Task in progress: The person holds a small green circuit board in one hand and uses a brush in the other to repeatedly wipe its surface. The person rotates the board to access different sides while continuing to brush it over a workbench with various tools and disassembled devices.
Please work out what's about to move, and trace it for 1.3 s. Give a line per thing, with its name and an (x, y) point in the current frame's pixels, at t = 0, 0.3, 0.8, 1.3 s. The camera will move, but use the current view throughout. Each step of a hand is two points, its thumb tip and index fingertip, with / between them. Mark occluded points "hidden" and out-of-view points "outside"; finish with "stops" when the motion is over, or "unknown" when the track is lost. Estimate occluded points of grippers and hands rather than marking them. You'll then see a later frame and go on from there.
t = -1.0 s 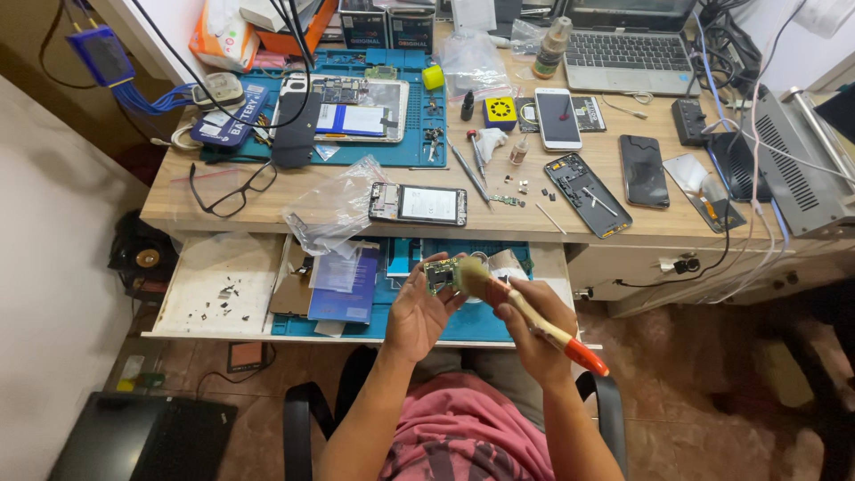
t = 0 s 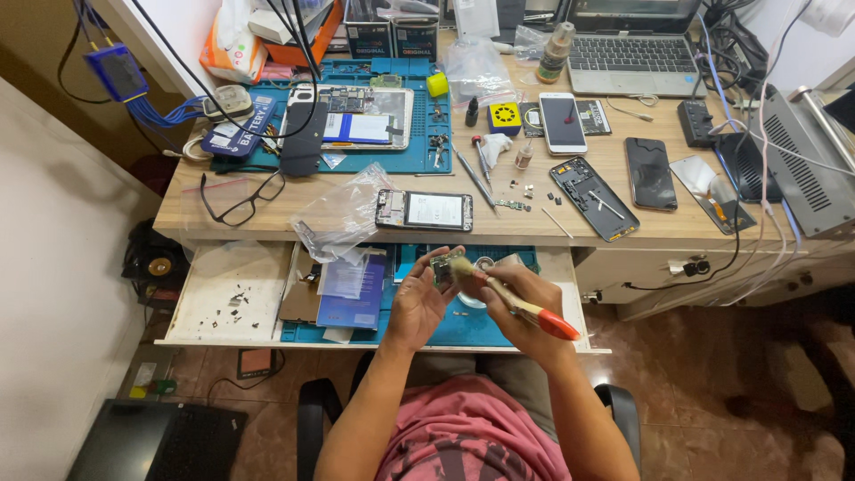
right hand: (484, 286)/(481, 271) (472, 288)/(471, 276) (467, 287)/(461, 274) (478, 276)/(475, 261)

